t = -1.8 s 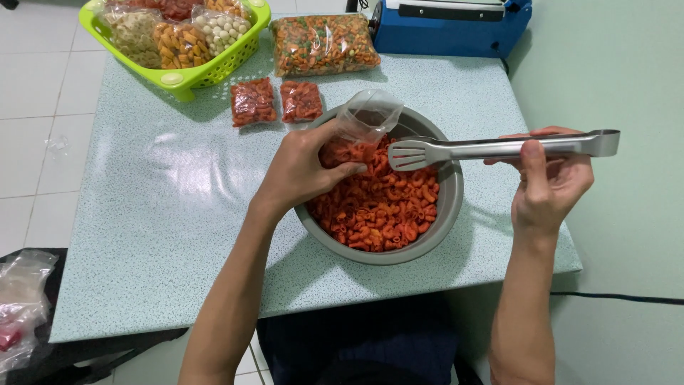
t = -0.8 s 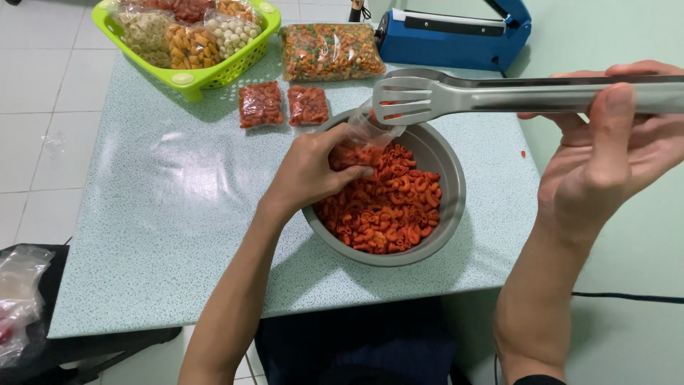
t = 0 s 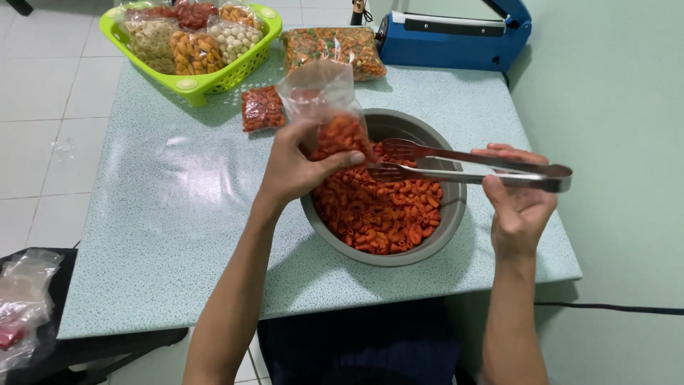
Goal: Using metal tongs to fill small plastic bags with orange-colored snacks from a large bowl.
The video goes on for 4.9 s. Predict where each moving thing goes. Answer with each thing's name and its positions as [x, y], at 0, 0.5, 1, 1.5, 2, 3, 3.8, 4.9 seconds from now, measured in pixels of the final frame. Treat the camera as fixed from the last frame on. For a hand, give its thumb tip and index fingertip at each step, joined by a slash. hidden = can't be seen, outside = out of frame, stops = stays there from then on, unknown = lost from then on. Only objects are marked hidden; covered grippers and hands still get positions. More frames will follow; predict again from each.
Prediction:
metal tongs: [470, 168] [457, 184] [468, 191] stops
small clear open plastic bag of orange snacks: [327, 115] [356, 130] [363, 150] [366, 149] [363, 151] [368, 151] [373, 140] [373, 140]
left hand: [360, 161]/[349, 129] [371, 175]/[366, 137] [377, 181]/[376, 143] [382, 195]/[368, 109] [379, 192]/[374, 127] [378, 188]/[373, 137] [375, 183]/[371, 137] [373, 181]/[368, 146]
right hand: [489, 175]/[507, 156] [544, 205]/[553, 171] [391, 184]/[430, 114] [389, 137]/[385, 137] [385, 143]/[380, 144] [390, 147]/[383, 149] [379, 154]/[385, 133] [498, 209]/[567, 176]

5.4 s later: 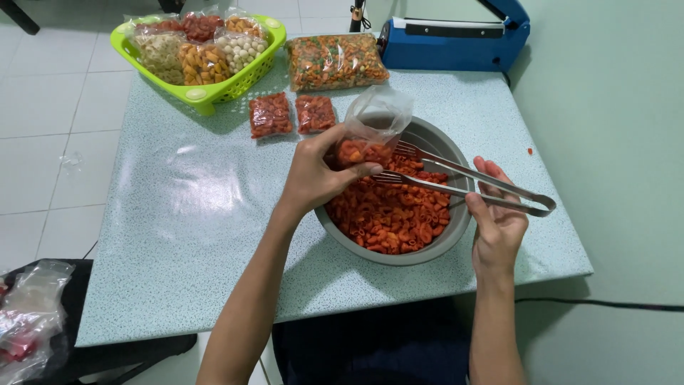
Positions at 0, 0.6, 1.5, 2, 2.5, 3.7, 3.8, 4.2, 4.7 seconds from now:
metal tongs: [466, 183] [485, 172] [514, 160] [548, 98] [552, 115] [511, 154] [533, 146] [544, 89] [533, 92]
right hand: [469, 193]/[487, 169] [488, 166]/[495, 164] [537, 145]/[530, 156] [648, 86]/[620, 89] [658, 133]/[647, 121] [528, 133]/[522, 144] [559, 125]/[543, 141] [648, 78]/[619, 67] [642, 94]/[620, 71]

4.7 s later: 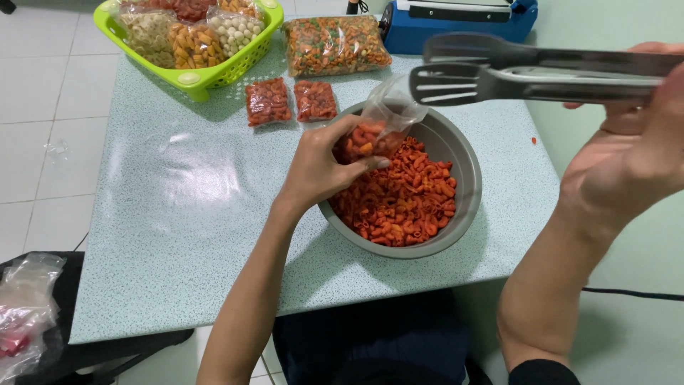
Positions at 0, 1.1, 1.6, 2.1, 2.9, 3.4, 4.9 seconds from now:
metal tongs: [561, 77] [495, 138] [543, 119] [535, 72] [552, 133] [491, 152] [479, 125]
small clear open plastic bag of orange snacks: [382, 122] [380, 114] [379, 112] [381, 122] [355, 99] [384, 122] [376, 116]
left hand: [387, 167]/[378, 130] [384, 157]/[382, 124] [385, 157]/[380, 123] [385, 161]/[381, 122] [374, 144]/[358, 110] [382, 159]/[374, 118] [383, 147]/[375, 117]
right hand: [677, 80]/[652, 55] [495, 122]/[491, 128] [580, 97]/[567, 110] [646, 35]/[606, 47] [569, 119]/[591, 118] [483, 149]/[490, 135] [493, 113]/[484, 111]

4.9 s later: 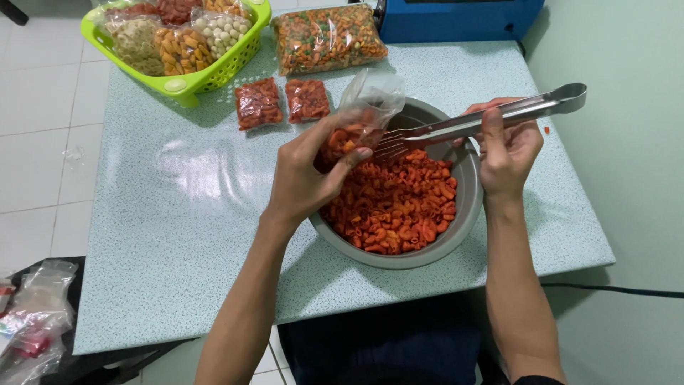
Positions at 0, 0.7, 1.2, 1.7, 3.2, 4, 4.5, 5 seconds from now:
metal tongs: [479, 123] [550, 107] [527, 60] [546, 53] [483, 125] [492, 126] [550, 102] [525, 63]
right hand: [494, 109]/[484, 107] [605, 80]/[571, 98] [617, 11]/[572, 31] [676, 70]/[646, 24] [469, 118]/[481, 112] [492, 106]/[494, 112] [621, 77]/[590, 94] [623, 30]/[592, 50]

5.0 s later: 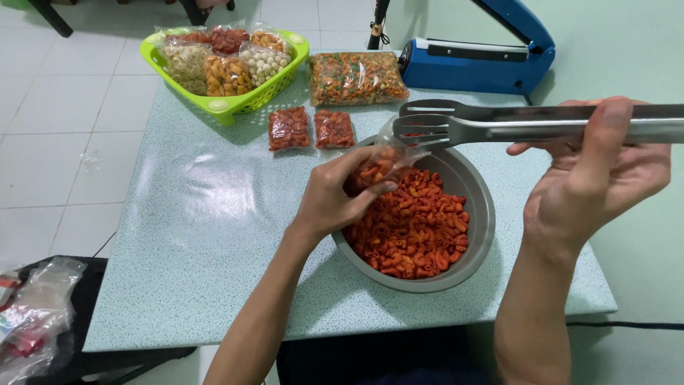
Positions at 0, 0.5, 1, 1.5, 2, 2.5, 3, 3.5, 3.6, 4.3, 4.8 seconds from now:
metal tongs: [545, 124] [549, 172] [495, 182] [490, 190] [520, 222] [520, 222] [520, 222] [520, 222] [520, 222] [520, 222] [482, 203]
small clear open plastic bag of orange snacks: [387, 156] [388, 149] [389, 152] [388, 154] [381, 153] [367, 147] [407, 158] [408, 166] [406, 162] [386, 146] [372, 143]
left hand: [393, 189]/[388, 156] [390, 186]/[384, 147] [385, 183]/[383, 152] [384, 183]/[380, 148] [388, 180]/[381, 145] [381, 188]/[368, 143] [402, 205]/[388, 163] [409, 207]/[393, 129] [405, 205]/[394, 138] [388, 190]/[379, 141] [382, 178]/[373, 143]
right hand: [615, 102]/[591, 114] [600, 157]/[592, 162] [505, 175]/[509, 166] [554, 171]/[537, 184] [611, 207]/[658, 201] [572, 196]/[591, 189] [426, 158]/[421, 153] [433, 158]/[429, 154] [438, 154]/[434, 150] [426, 177]/[445, 114] [468, 221]/[479, 185]

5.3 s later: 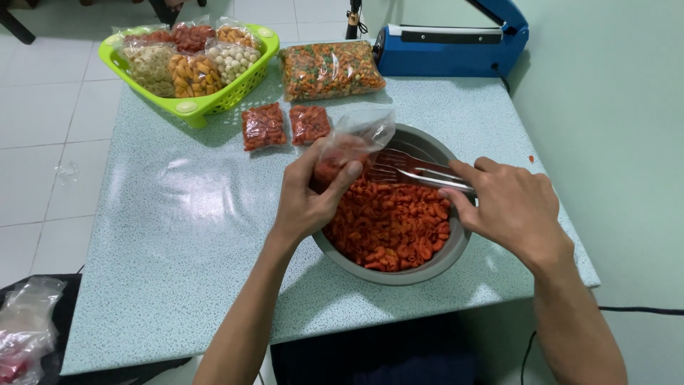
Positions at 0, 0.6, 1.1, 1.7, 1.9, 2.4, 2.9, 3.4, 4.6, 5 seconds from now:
metal tongs: [451, 180] [465, 184] [507, 151] [481, 170] [450, 191] [481, 203] stops
small clear open plastic bag of orange snacks: [353, 148] [358, 157] [356, 158] [359, 148] [361, 153] [362, 158] [363, 136] [361, 161] [373, 158] [381, 153]
left hand: [358, 168]/[362, 145] [365, 174]/[364, 147] [365, 177]/[361, 142] [368, 183]/[350, 133] [370, 190]/[353, 143] [374, 199]/[354, 141] [364, 178]/[355, 147] [360, 174]/[358, 150] [355, 184]/[361, 162] [355, 185]/[364, 159]
right hand: [446, 193]/[451, 166] [471, 194]/[471, 176] [519, 183]/[527, 142] [494, 199]/[507, 163] [446, 210]/[457, 176] [379, 140]/[384, 140] [352, 158]/[355, 125] [359, 146]/[360, 143] [447, 83]/[493, 36] [492, 60]/[511, 27]

